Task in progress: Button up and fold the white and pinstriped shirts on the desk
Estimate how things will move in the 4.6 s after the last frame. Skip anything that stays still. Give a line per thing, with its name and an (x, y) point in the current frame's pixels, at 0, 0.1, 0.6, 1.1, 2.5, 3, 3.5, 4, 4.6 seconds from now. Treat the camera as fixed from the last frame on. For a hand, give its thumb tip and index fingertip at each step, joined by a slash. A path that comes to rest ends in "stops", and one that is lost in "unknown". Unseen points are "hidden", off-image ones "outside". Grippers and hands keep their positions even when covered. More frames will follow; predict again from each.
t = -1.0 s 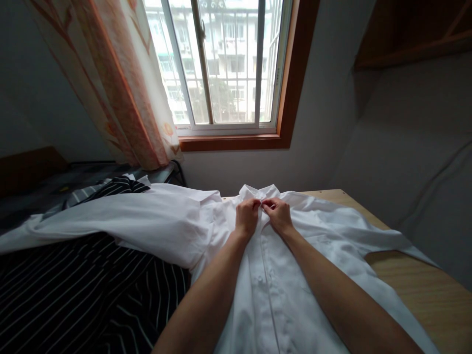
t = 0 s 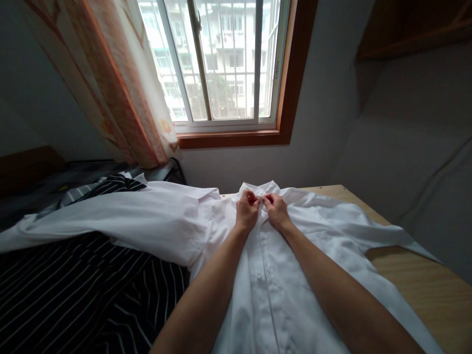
white button-up shirt: (265, 271) (266, 272) (265, 271) (266, 269) (277, 322) (276, 317) (276, 318) (280, 322) (280, 321)
left hand: (258, 201)/(256, 199) (258, 202)/(256, 201) (253, 204)/(257, 201) (259, 205)/(249, 195) (264, 255)/(258, 239) (260, 229)/(257, 226) (259, 228)/(257, 230) (261, 226)/(262, 227) (261, 227)/(262, 231)
right hand: (263, 197)/(262, 200) (263, 197)/(262, 200) (263, 199)/(261, 200) (266, 203)/(276, 195) (266, 234)/(273, 232) (271, 226)/(271, 228) (269, 223)/(268, 224) (270, 225)/(266, 225) (268, 227)/(265, 227)

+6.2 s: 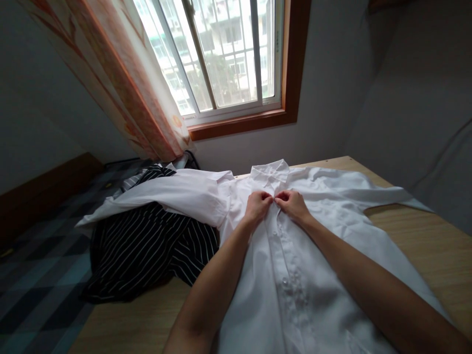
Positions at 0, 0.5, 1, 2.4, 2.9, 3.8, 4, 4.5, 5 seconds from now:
white button-up shirt: (284, 258) (283, 258) (284, 258) (287, 268) (288, 267) (291, 265) stops
left hand: (271, 199)/(273, 201) (269, 198)/(273, 201) (271, 196)/(273, 199) (268, 236)/(272, 235) (273, 235)/(275, 238) (278, 231)/(277, 234) (278, 232)/(280, 236) (278, 232)/(281, 236) (280, 233)/(283, 239)
right hand: (276, 199)/(275, 200) (273, 201)/(274, 203) (275, 197)/(276, 200) (277, 240)/(285, 236) (287, 233)/(286, 237) (291, 234)/(288, 236) (291, 236)/(287, 235) (291, 237)/(281, 232) (286, 233)/(283, 229)

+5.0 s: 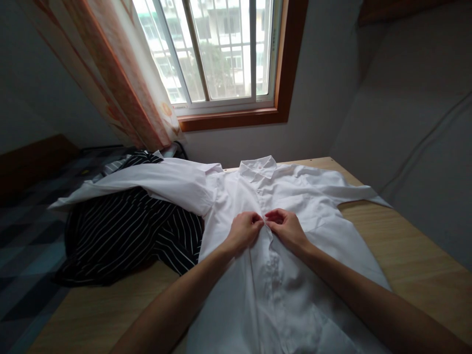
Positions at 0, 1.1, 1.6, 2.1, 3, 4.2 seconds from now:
left hand: (262, 222)/(264, 228) (263, 223)/(264, 226) (257, 208)/(258, 211) (263, 288)/(255, 287) (268, 251)/(267, 253) (273, 248)/(271, 254)
right hand: (267, 222)/(265, 219) (267, 221)/(274, 218) (281, 242)/(277, 223) (268, 270)/(259, 256) (279, 250)/(282, 258) (275, 250)/(276, 250)

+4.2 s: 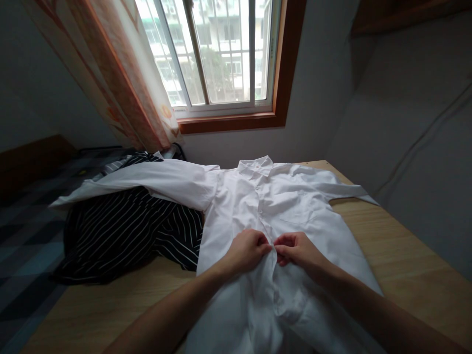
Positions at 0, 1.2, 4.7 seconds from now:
left hand: (269, 247)/(268, 253) (266, 244)/(266, 254) (223, 299)/(227, 294)
right hand: (272, 249)/(272, 249) (270, 247)/(276, 252) outside/(264, 311)

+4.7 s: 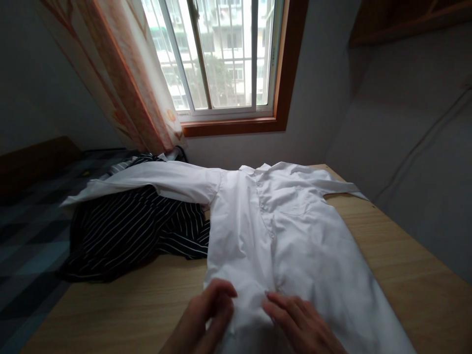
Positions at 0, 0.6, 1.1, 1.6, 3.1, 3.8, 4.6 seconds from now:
white button-up shirt: (273, 244) (271, 245) (271, 241) (271, 239) (266, 236) stops
right hand: outside/(266, 309) (302, 333)/(288, 334) (275, 351)/outside (289, 330)/(281, 331) (283, 268)/(272, 246) (272, 311)/(272, 317) (269, 298)/(273, 287)

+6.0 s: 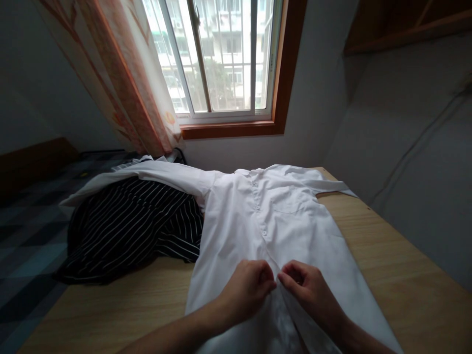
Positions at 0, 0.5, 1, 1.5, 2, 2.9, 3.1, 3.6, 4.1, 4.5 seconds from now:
left hand: (273, 287)/(272, 291) (270, 289)/(275, 288) (275, 285)/(275, 281) (274, 283)/(273, 281) (274, 287)/(274, 286) (273, 282)/(271, 288) (272, 282)/(272, 289) (271, 284)/(271, 290) (271, 286)/(275, 292) (268, 284)/(275, 292)
right hand: (278, 274)/(282, 285) (280, 279)/(280, 274) (293, 278)/(286, 278) (286, 277)/(284, 273) (278, 279)/(279, 273) (277, 280)/(277, 276) (276, 278)/(278, 276) (278, 273)/(282, 275) (276, 285)/(277, 285) (274, 281)/(276, 288)

